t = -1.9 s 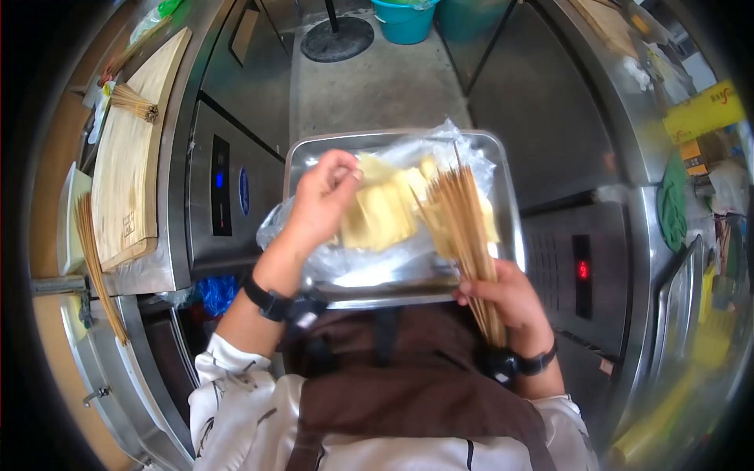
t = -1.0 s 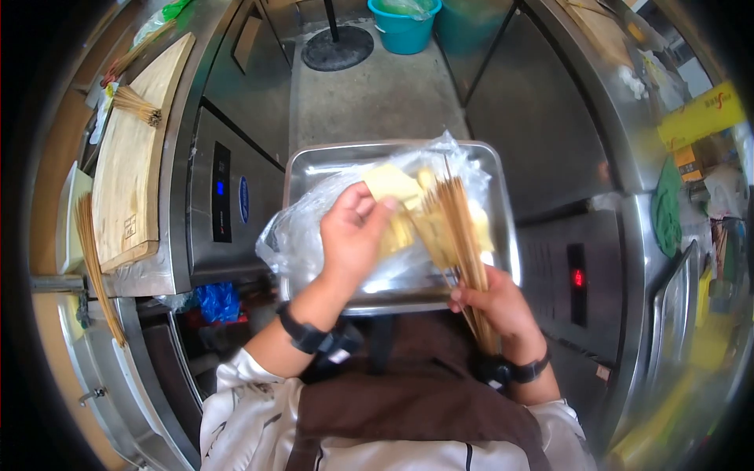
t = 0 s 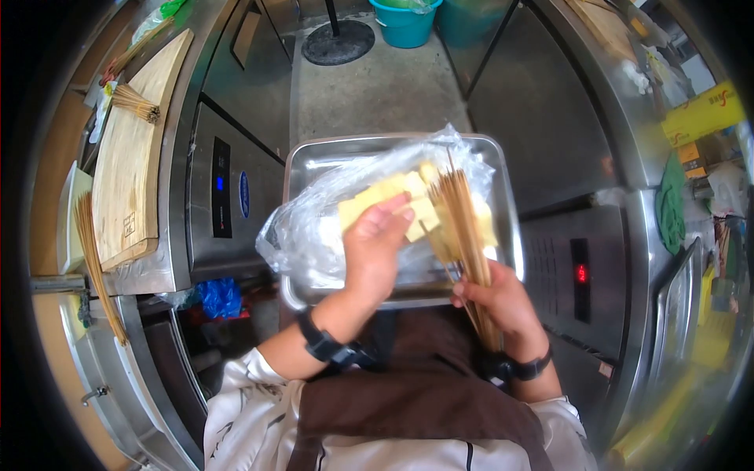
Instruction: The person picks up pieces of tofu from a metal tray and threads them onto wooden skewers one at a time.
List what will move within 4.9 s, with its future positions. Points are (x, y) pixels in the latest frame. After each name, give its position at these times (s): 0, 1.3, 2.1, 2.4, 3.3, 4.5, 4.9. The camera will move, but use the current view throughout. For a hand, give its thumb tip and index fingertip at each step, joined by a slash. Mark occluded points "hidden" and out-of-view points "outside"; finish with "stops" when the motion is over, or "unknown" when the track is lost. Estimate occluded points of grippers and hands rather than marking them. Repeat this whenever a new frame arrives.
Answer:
bundle of wooden skewers: (468, 253) (471, 252) (483, 253) (479, 254) (481, 250) (476, 251) (475, 249)
thin yellow tofu slice: (415, 210) (428, 234) (447, 222) (442, 226) (442, 226) hidden hidden
thin yellow tofu slice: hidden hidden hidden hidden hidden (421, 175) (424, 197)
left hand: (407, 213)/(406, 197) (428, 234)/(417, 214) (438, 230)/(432, 210) (367, 238)/(382, 212) (368, 234)/(375, 226) (417, 189)/(413, 174) (420, 201)/(400, 164)

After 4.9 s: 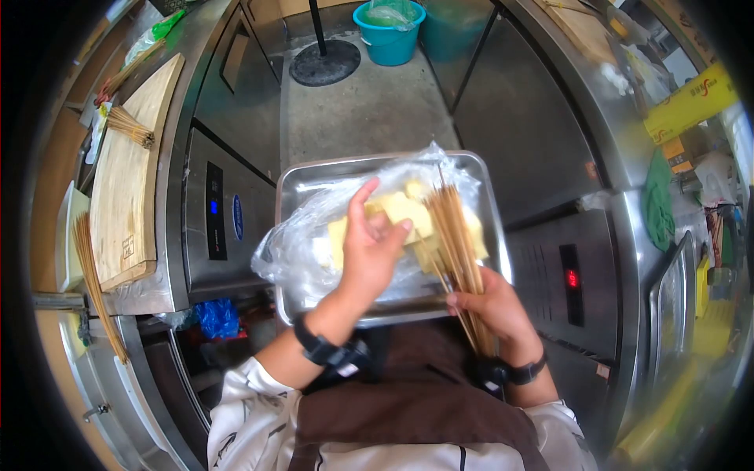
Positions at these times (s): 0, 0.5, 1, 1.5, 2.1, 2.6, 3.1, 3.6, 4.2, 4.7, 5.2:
bundle of wooden skewers: (459, 263) (461, 262) (462, 264) (465, 277) (470, 267) stops
thin yellow tofu slice: (406, 215) (420, 232) (419, 225) (393, 224) (431, 250) (430, 247) stops
left hand: (403, 220)/(382, 185) (410, 229)/(412, 216) (403, 217)/(402, 205) (394, 239)/(381, 200) (427, 258)/(421, 233) (434, 254)/(435, 237) (428, 247)/(430, 233) (435, 251)/(438, 235) (439, 246)/(443, 236) (438, 250)/(438, 238) (364, 247)/(374, 227)
right hand: (448, 298)/(448, 278) (450, 296)/(450, 277) (451, 298)/(449, 277) (446, 301)/(450, 290) (458, 296)/(453, 278) (454, 295)/(453, 277) (460, 298)/(458, 281) (456, 294)/(457, 280) (464, 310)/(463, 286) (462, 310)/(461, 297) (459, 299)/(458, 279)

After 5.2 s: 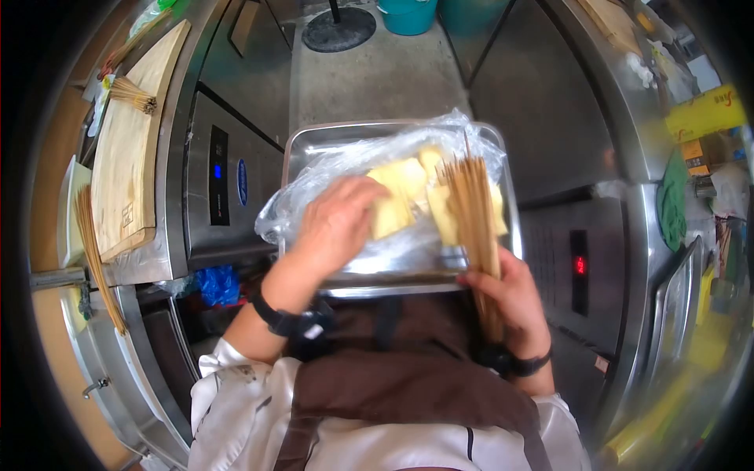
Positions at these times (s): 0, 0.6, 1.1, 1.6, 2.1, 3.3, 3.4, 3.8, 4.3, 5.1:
thin yellow tofu slice: hidden hidden hidden (373, 174) (421, 167) (432, 197) (437, 206) (432, 190) (433, 201) (439, 216)
left hand: (371, 214)/(383, 194) (366, 225)/(373, 216) (365, 216)/(372, 212) (353, 164)/(354, 158) (404, 160)/(400, 153) (422, 194)/(423, 178) (427, 204)/(427, 187) (418, 183)/(414, 168) (435, 212)/(418, 181) (446, 220)/(446, 204)

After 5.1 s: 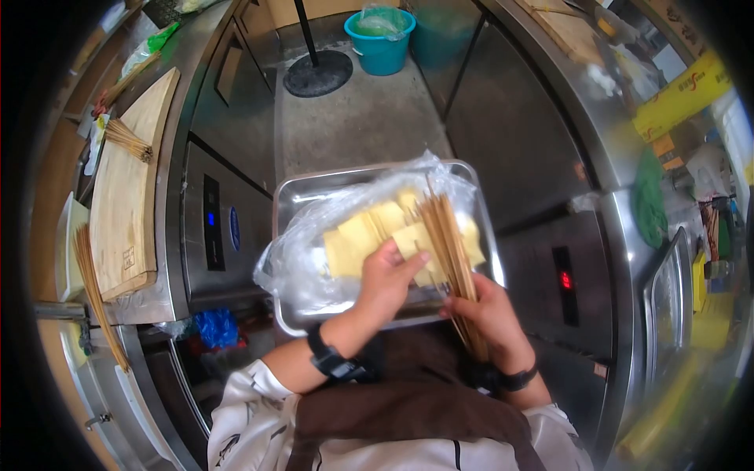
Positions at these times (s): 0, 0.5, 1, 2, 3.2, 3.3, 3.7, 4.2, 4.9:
thin yellow tofu slice: hidden hidden hidden hidden hidden hidden (374, 222) (380, 208) (354, 203)
left hand: (424, 254)/(423, 240) (427, 265)/(430, 252) (426, 250)/(428, 240) (421, 249)/(416, 251) (350, 259)/(352, 253) (351, 252)/(354, 247) (362, 215)/(361, 208) (375, 204)/(378, 200) (339, 199)/(351, 202)

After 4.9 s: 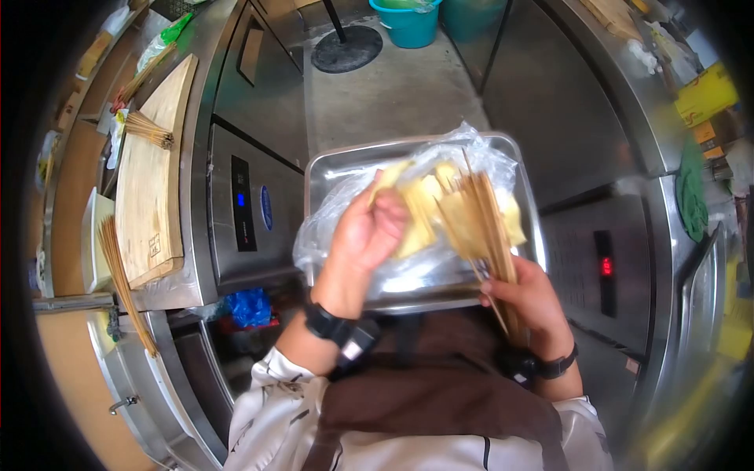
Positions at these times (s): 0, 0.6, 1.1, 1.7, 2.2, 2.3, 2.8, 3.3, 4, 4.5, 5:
thin yellow tofu slice: (390, 179) (409, 212) (412, 208) (406, 207) (396, 209) (403, 198) (418, 188) (434, 201) (438, 209) (437, 210) (450, 225)
left hand: (373, 175)/(387, 178) (396, 227)/(392, 220) (409, 233)/(399, 224) (404, 224)/(401, 222) (390, 209)/(389, 206) (383, 198)/(384, 194) (413, 189)/(401, 176) (433, 222)/(415, 203) (429, 209)/(428, 191) (426, 204)/(421, 185) (445, 228)/(430, 201)

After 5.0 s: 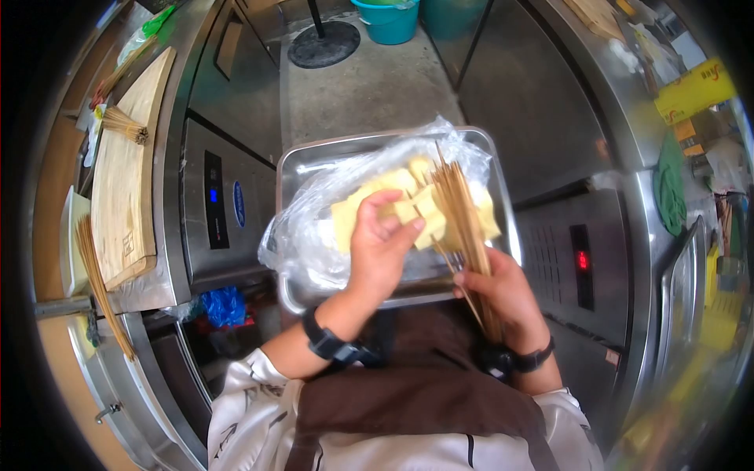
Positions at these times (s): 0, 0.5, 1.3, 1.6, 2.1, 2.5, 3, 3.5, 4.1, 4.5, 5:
thin yellow tofu slice: (422, 218) (433, 236) (427, 225) (429, 224) (424, 230) (425, 229) (419, 232) (430, 226) (424, 232) stops
thin yellow tofu slice: hidden hidden hidden hidden hidden hidden hidden hidden hidden (370, 207) (386, 176)
left hand: (417, 222)/(402, 194) (436, 245)/(429, 216) (428, 213)/(427, 206) (428, 212)/(420, 200) (348, 238)/(357, 217) (334, 241)/(330, 227) (351, 235)/(335, 222) (357, 242)/(354, 218) (357, 235)/(362, 227) (357, 208)/(361, 200) (383, 174)/(382, 168)
right hand: (457, 276)/(455, 258) (458, 276)/(456, 258) (458, 291)/(459, 274) (466, 278)/(463, 266) (468, 273)/(463, 258) (468, 268)/(465, 257) (462, 270)/(461, 260) (470, 267)/(469, 257) (466, 267)/(467, 258) (467, 267)/(466, 255) (465, 275)/(463, 254)

